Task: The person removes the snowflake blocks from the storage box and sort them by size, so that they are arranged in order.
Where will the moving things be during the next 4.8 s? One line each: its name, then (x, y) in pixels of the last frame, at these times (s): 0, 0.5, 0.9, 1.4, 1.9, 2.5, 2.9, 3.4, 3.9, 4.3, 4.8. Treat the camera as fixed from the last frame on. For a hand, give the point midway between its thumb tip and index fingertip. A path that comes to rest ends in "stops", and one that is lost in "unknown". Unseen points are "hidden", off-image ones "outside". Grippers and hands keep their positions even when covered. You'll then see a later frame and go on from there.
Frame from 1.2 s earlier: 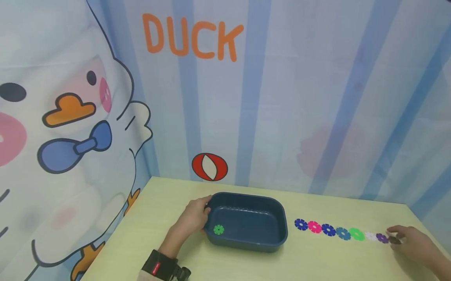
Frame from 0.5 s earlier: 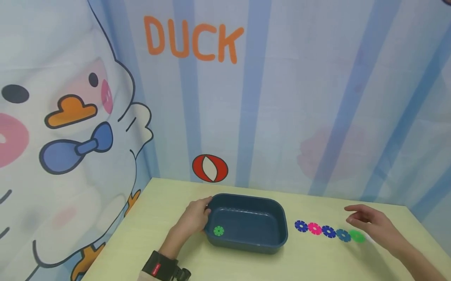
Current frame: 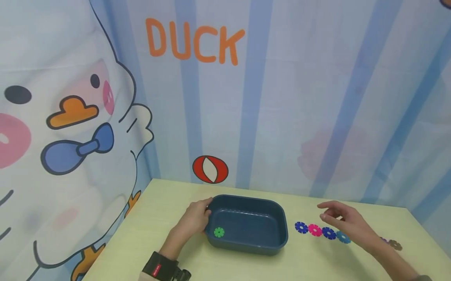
small green snowflake block: (219, 232) (219, 232) (219, 232) (219, 232) (219, 232) (219, 232) (219, 232) (219, 232) (219, 232) (223, 231) (229, 222)
right hand: (311, 205) (280, 208) (266, 208) (254, 209) (242, 212) (230, 211) (222, 214) (216, 221) (218, 226) (220, 225) (223, 218)

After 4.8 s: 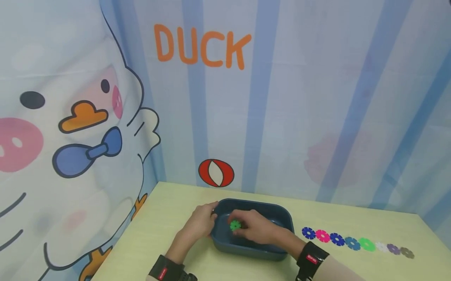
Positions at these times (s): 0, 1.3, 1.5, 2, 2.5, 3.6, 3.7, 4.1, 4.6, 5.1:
small green snowflake block: (235, 226) (272, 215) (277, 215) (296, 217) (312, 221) (344, 231) (345, 231) (353, 232) (365, 235) (380, 236)
right hand: (229, 222) (263, 211) (269, 211) (285, 211) (299, 214) (329, 224) (330, 224) (337, 225) (348, 227) (362, 227)

